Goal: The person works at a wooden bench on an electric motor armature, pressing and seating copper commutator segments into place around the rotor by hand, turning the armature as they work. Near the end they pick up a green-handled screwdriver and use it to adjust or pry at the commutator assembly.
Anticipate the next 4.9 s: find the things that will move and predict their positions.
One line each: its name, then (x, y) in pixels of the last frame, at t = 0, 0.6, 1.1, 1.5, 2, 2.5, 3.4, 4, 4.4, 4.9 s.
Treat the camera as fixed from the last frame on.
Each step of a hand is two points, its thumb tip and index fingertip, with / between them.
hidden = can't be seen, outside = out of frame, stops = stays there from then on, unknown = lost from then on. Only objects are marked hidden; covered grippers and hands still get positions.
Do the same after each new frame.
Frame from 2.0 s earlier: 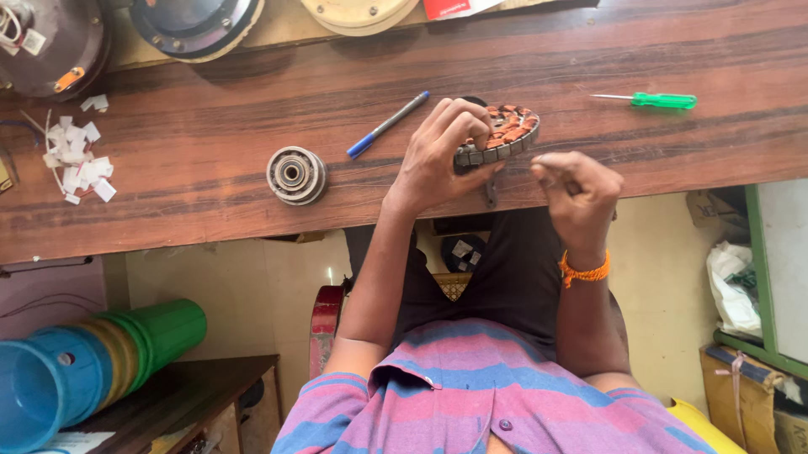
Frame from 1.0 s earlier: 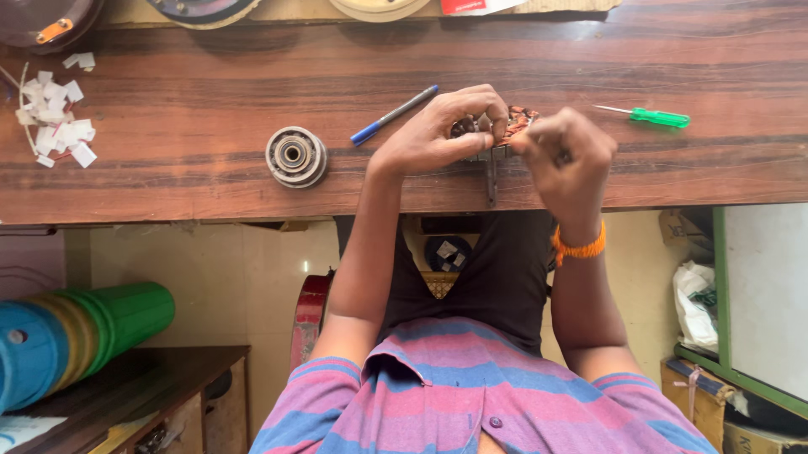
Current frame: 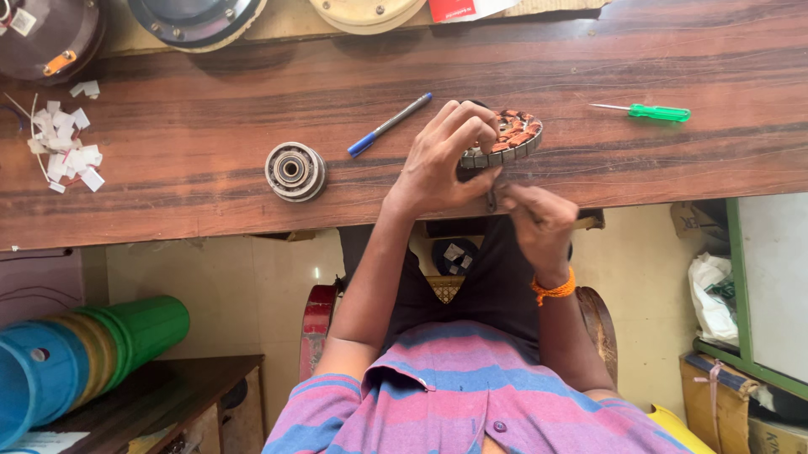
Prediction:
left hand: (496, 167)/(483, 146) (511, 161)/(494, 141) (518, 131)/(517, 123) (495, 161)/(497, 145) (500, 167)/(486, 146) (505, 163)/(492, 142) (492, 155)/(492, 144) (501, 169)/(490, 147) (501, 164)/(490, 145) (517, 129)/(515, 119)
right hand: (507, 194)/(505, 186) (537, 126)/(540, 123) (533, 103)/(544, 106) (502, 172)/(513, 170) (523, 182)/(525, 181) (527, 117)/(536, 116) (499, 168)/(510, 168) (536, 171)/(542, 166) (532, 120)/(536, 119) (526, 100)/(543, 101)

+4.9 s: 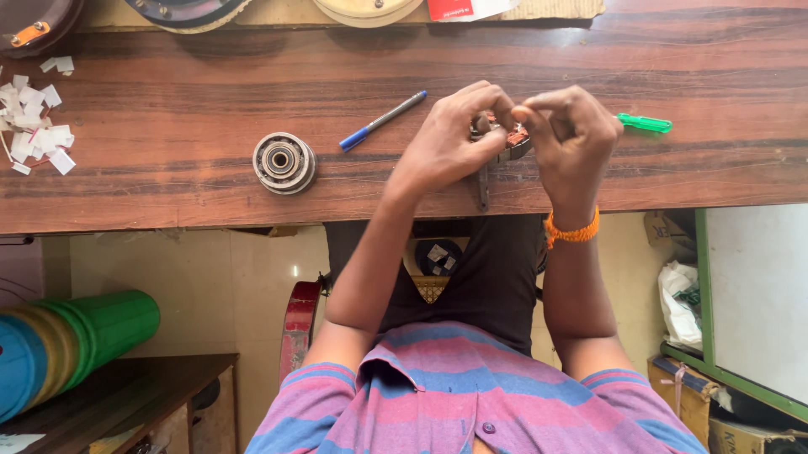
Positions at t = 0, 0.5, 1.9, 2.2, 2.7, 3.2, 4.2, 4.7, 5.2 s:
left hand: (508, 131)/(505, 122) (474, 157)/(476, 146) (473, 152)/(477, 145) (478, 157)/(473, 146) (489, 169)/(473, 142) (504, 135)/(482, 121) (485, 169)/(464, 146) (490, 162)/(467, 145) (482, 132)/(485, 126)
right hand: (516, 104)/(533, 106) (480, 181)/(483, 183) (499, 139)/(513, 141) (475, 181)/(481, 184) (530, 163)/(536, 164) (500, 108)/(511, 108) (496, 175)/(494, 176) (495, 126)/(505, 126) (514, 99)/(528, 102)

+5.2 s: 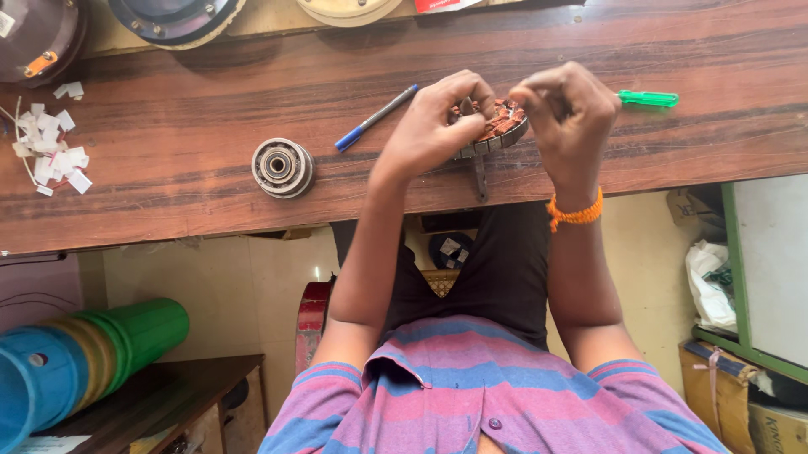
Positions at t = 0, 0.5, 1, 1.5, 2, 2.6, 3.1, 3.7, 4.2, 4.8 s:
left hand: (481, 122)/(484, 115) (459, 144)/(463, 137) (491, 158)/(482, 127) (506, 135)/(493, 118) (475, 139)/(480, 130) (496, 155)/(474, 133) (493, 151)/(470, 131) (469, 140)/(471, 132) (475, 167)/(466, 138) (493, 154)/(469, 135)
right hand: (512, 86)/(526, 87) (474, 178)/(478, 176) (528, 149)/(539, 149) (496, 100)/(506, 97) (493, 148)/(510, 146) (516, 164)/(521, 162) (500, 107)/(504, 103) (488, 133)/(502, 134) (486, 165)/(491, 169) (499, 125)/(511, 123)

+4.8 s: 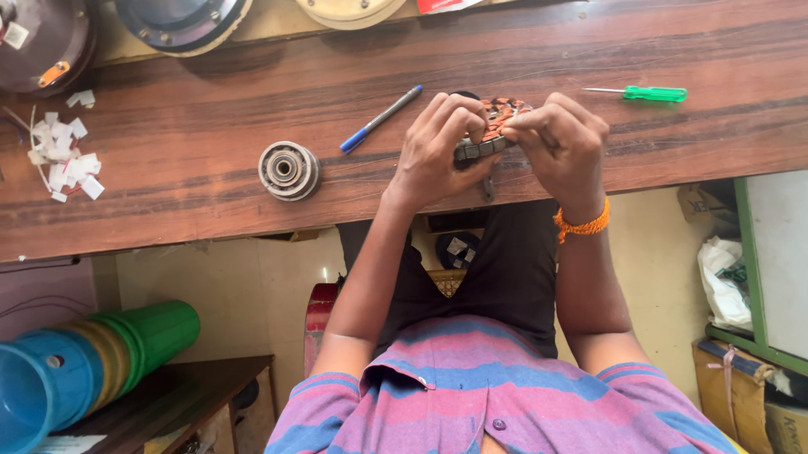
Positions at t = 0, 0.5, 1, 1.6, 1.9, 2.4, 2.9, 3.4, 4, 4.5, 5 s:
left hand: (499, 153)/(474, 134) (512, 109)/(502, 104) (469, 145)/(475, 135) (491, 158)/(492, 128) (497, 155)/(495, 121) (477, 126)/(482, 121) (489, 174)/(489, 132) (495, 156)/(487, 128) (502, 127)/(497, 102) (478, 145)/(480, 137) (499, 157)/(479, 138)
right hand: (504, 124)/(517, 121) (518, 81)/(535, 83) (478, 173)/(488, 176) (521, 146)/(527, 142) (496, 113)/(508, 115) (498, 110)/(513, 117) (488, 174)/(492, 177) (527, 147)/(536, 145) (500, 99)/(516, 91) (491, 160)/(504, 162) (526, 166)/(535, 164)

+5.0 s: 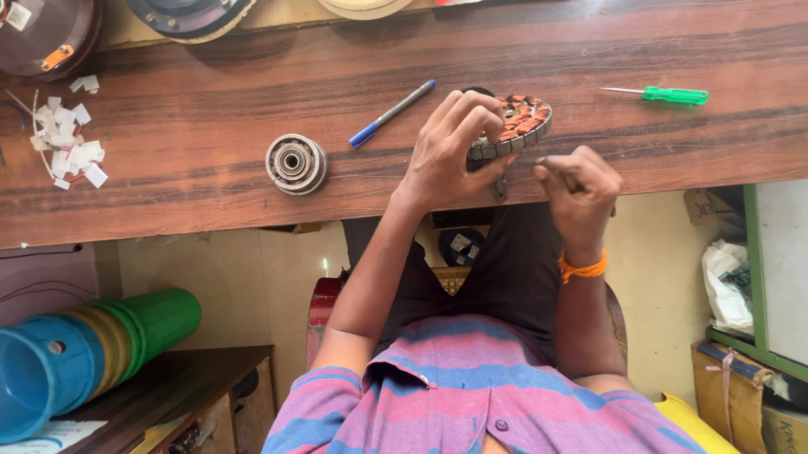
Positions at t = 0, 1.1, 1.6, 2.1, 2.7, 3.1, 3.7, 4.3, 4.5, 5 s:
round motor armature with copper windings: (508, 126) (494, 124) (502, 127) (477, 125) (476, 119) (488, 124) stops
left hand: (509, 155)/(490, 134) (482, 142)/(481, 131) (512, 164)/(500, 112) (465, 154)/(477, 117) (473, 148)/(476, 110) (485, 148)/(487, 113) (491, 148)/(498, 118) (488, 156)/(488, 125) (489, 154)/(491, 125) (505, 144)/(504, 112)
right hand: (535, 164)/(545, 162) (488, 151)/(505, 145) (507, 159)/(512, 173) (484, 152)/(486, 148) (486, 148)/(488, 151) (494, 154)/(495, 150) (497, 158)/(500, 152) (513, 179)/(516, 178) (519, 150)/(521, 150) (505, 93)/(514, 89)

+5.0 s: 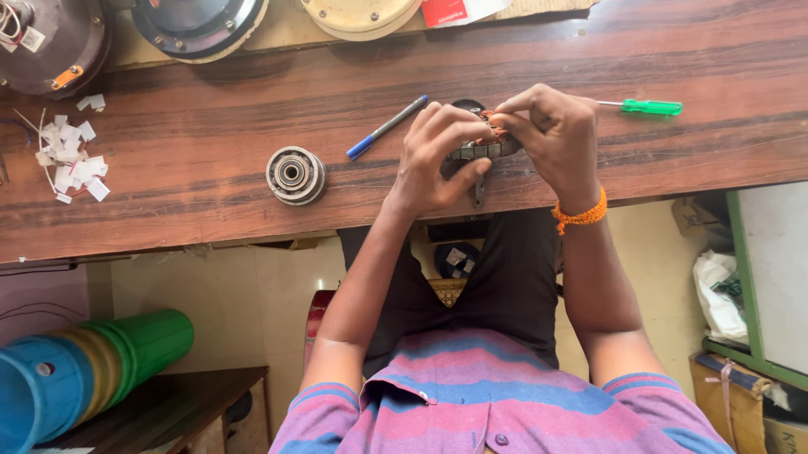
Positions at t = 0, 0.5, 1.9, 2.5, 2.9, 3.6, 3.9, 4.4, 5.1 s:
left hand: (496, 157)/(494, 126) (468, 132)/(477, 130) (498, 145)/(473, 129) (463, 137)/(476, 132) (480, 172)/(499, 124) (489, 173)/(485, 132) (488, 163)/(483, 133) (500, 153)/(495, 123) (472, 134)/(479, 131)
right hand: (494, 109)/(503, 105) (495, 120)/(512, 122) (494, 110)/(508, 106) (485, 162)/(495, 163) (486, 157)/(499, 161) (485, 182)/(483, 186) (549, 180)/(553, 179) (513, 77)/(519, 83) (492, 159)/(503, 159)

